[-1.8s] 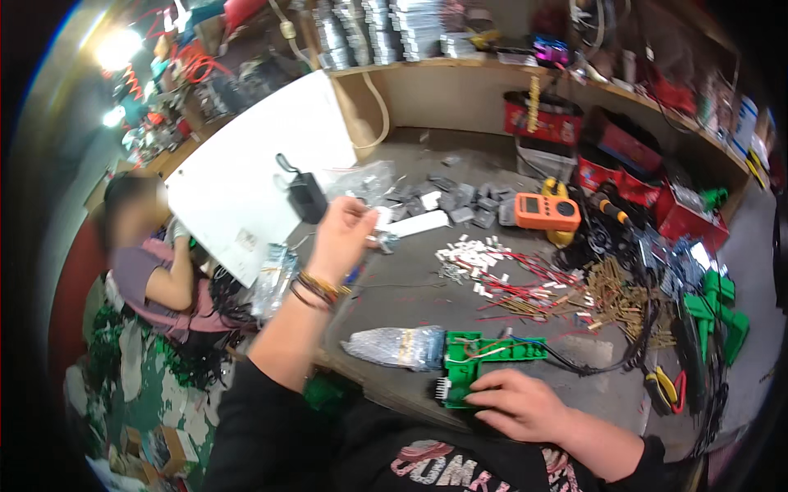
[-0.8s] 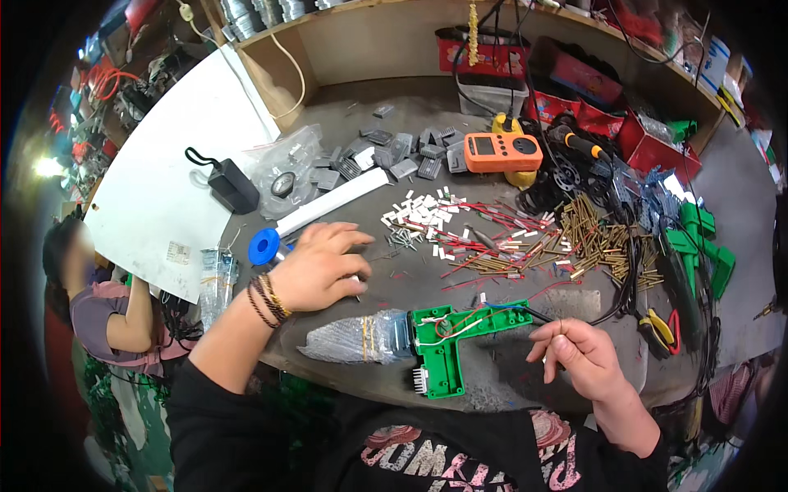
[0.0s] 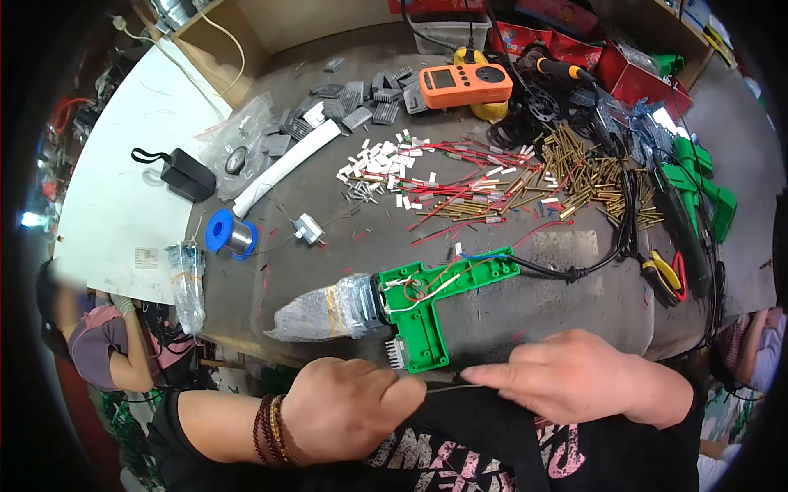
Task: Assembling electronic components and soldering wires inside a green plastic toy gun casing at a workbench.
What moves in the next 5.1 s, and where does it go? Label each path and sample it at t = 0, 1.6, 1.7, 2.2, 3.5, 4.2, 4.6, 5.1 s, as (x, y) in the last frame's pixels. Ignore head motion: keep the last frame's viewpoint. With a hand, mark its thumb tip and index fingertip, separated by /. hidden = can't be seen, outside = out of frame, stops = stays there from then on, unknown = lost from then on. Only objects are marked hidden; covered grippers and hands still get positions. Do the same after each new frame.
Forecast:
open green casing with bubble-wrapped barrel: (408, 295) (426, 309) (425, 308) stops
dark trigger switch with white end: hidden hidden hidden hidden (456, 353) (436, 342) (437, 346) (440, 349)
strand of solder wire: hidden (340, 218) (340, 218) (340, 218) (340, 218) (340, 218) (340, 218) (318, 240)
left hand: (391, 409)/(400, 395) (390, 350)/(356, 321) (389, 349)/(359, 319) (396, 330)/(407, 313) (428, 382)/(414, 365) (432, 378)/(402, 321) (429, 376)/(405, 330) (399, 156)/(377, 159)
right hand: (512, 393)/(473, 372) (481, 346)/(440, 320) (470, 339)/(431, 310) (481, 358)/(458, 322) (457, 374)/(452, 331) (455, 367)/(443, 345) (455, 377)/(436, 353) (515, 303)/(508, 278)

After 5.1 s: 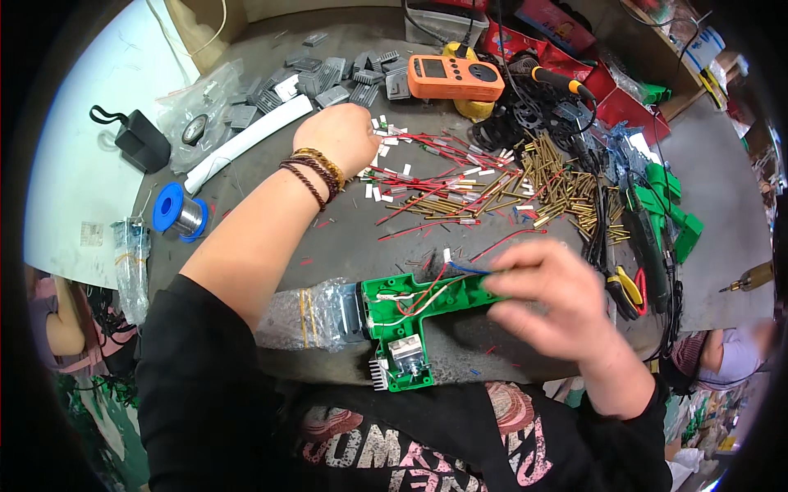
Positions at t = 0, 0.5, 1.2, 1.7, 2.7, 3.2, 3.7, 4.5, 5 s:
open green casing with bubble-wrapped barrel: (394, 307) (394, 307) (394, 307) (394, 307) (394, 307) (411, 299) (407, 303) stops
black and yellow soldering iron: (555, 80) (571, 83) (518, 253) (519, 256) (522, 259) (520, 259) (522, 261) (514, 256) (537, 246)
strand of solder wire: (284, 222) (253, 252) (264, 271) (266, 274) (302, 232) (322, 210) stops
left hand: (378, 141)/(354, 140) (360, 323)/(357, 322) (368, 340)/(369, 335) (371, 343)/(372, 335) (370, 261)/(389, 202) (395, 333)/(393, 324) (381, 340)/(398, 318) (384, 337)/(404, 308) (385, 337)/(404, 308)
right hand: (496, 309)/(493, 284) (563, 86)/(564, 71) (597, 206)/(555, 200) (607, 213)/(564, 199) (604, 217)/(562, 196) (603, 216)/(561, 195) (608, 218)/(566, 196) (596, 214)/(554, 194) (607, 206)/(570, 188)

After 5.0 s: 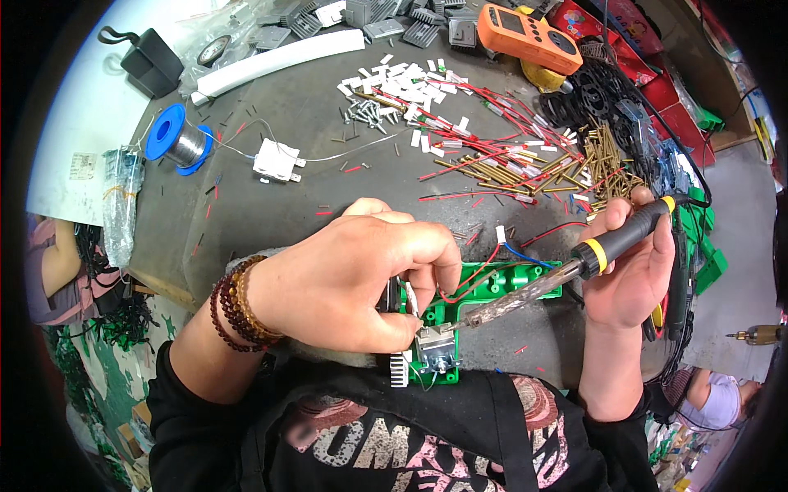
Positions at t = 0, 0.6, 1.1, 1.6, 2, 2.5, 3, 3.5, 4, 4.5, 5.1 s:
black and yellow soldering iron: (606, 247) (609, 248) (604, 250) (587, 251) (588, 251) (591, 249) (585, 234) (594, 246) (586, 246) (587, 258) (590, 266)
strand of solder wire: (347, 153) (347, 153) (347, 153) (347, 153) (347, 153) hidden hidden hidden (243, 231) (252, 228) (260, 225)
left hand: (406, 325)/(437, 292) (407, 325)/(438, 292) (406, 325)/(445, 285) (404, 323)/(443, 283) (405, 328)/(443, 281) (387, 157)/(368, 134) unknown
right hand: (669, 218)/(639, 188) (671, 217)/(643, 187) (669, 219)/(640, 189) (660, 222)/(627, 191) (660, 220)/(626, 190) (649, 217)/(622, 193) (639, 212)/(614, 187) (659, 216)/(629, 193) (654, 209)/(623, 190) (660, 226)/(629, 201) (671, 239)/(638, 203)

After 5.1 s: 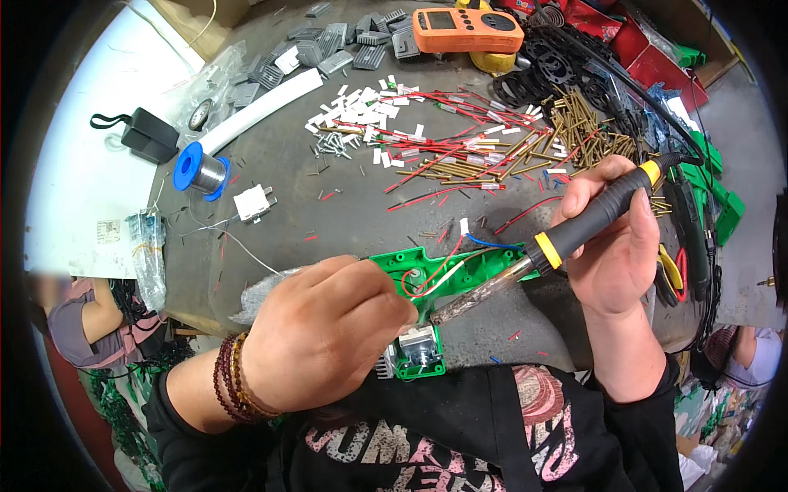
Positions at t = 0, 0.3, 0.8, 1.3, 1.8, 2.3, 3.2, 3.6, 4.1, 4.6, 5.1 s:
black and yellow soldering iron: (563, 240) (562, 240) (557, 240) (561, 243) (563, 243) (563, 241) (565, 242) (567, 240) (587, 238) (584, 239) (611, 19)
strand of solder wire: (252, 256) hidden hidden hidden hidden hidden hidden (282, 237) stops
black power cord: hidden hidden (510, 276) (538, 294) (506, 249) (518, 228) (522, 230) (516, 248) (520, 263) (528, 261) (553, 254)
left hand: (394, 330)/(396, 319) (347, 175)/(347, 166) (478, 240)/(473, 243) (493, 249)/(495, 243) (457, 235)/(446, 228) (426, 219)/(431, 216) (442, 263)/(459, 259) (404, 315)/(420, 297) (400, 322)/(402, 316) (406, 315)/(408, 315) (405, 325)/(408, 326)
right hand: (650, 191)/(601, 162) (648, 195)/(600, 163) (646, 192)/(597, 158) (649, 199)/(601, 165) (649, 200)/(601, 163) (651, 196)/(602, 162) (650, 194)/(602, 159) (654, 194)/(604, 160) (674, 199)/(623, 159) (672, 193)/(623, 157) (616, 24)/(621, 9)

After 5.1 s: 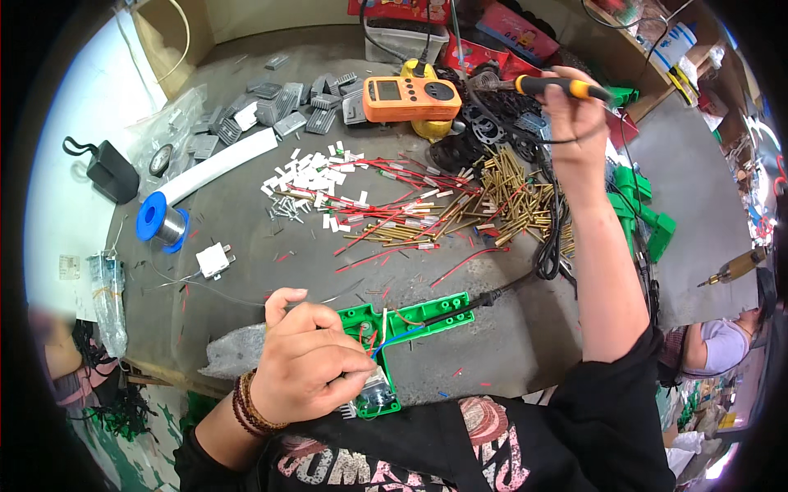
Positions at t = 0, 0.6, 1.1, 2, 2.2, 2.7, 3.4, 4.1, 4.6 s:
black and yellow soldering iron: (542, 86) (509, 95) stops
left hand: (361, 370)/(365, 371) (362, 378)/(366, 373) (361, 379)/(368, 373) (360, 376)/(364, 373) (358, 377)/(361, 374) (353, 377)/(355, 361) (338, 369)/(343, 367) (325, 363)/(338, 369) (334, 333)/(344, 328)
right hand: (546, 90)/(554, 72) (423, 394)/(413, 385) (420, 401)/(389, 397) (411, 399)/(392, 397) (408, 399)/(389, 397) (409, 400)/(388, 397) (411, 400)/(392, 395) (409, 404)/(406, 396) (415, 410)/(405, 397)

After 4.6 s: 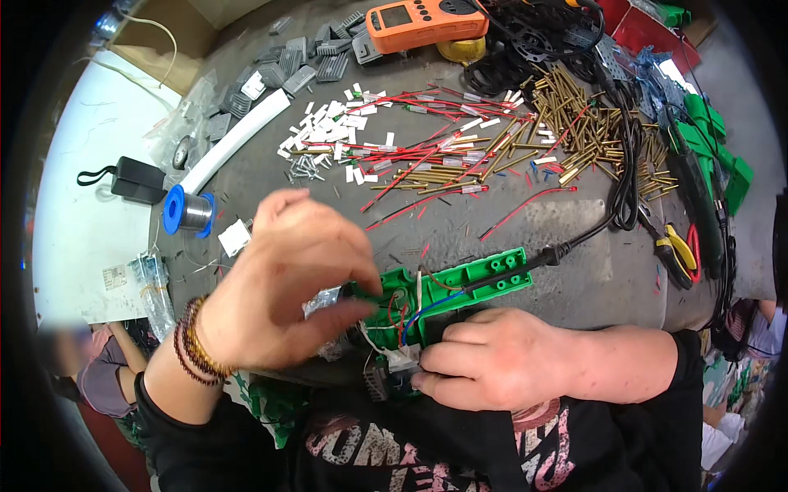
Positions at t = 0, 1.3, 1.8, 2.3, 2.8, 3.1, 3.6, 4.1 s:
black power cord: (547, 256) (547, 256) (547, 256) (547, 256) (543, 278) (545, 274) (532, 258) (532, 258)
left hand: (358, 308)/(366, 303) (414, 388)/(400, 341) (415, 390)/(402, 338) (410, 387)/(404, 338) (396, 375)/(400, 323) (410, 369)/(404, 297) (401, 379)/(400, 310) (418, 382)/(414, 307)
right hand: (457, 392)/(446, 378) (433, 375)/(427, 360) (385, 299)/(388, 291) (402, 308)/(399, 295) (549, 286)/(544, 256) (546, 279)/(530, 260) (573, 232)/(557, 213) (737, 197)/(747, 179)

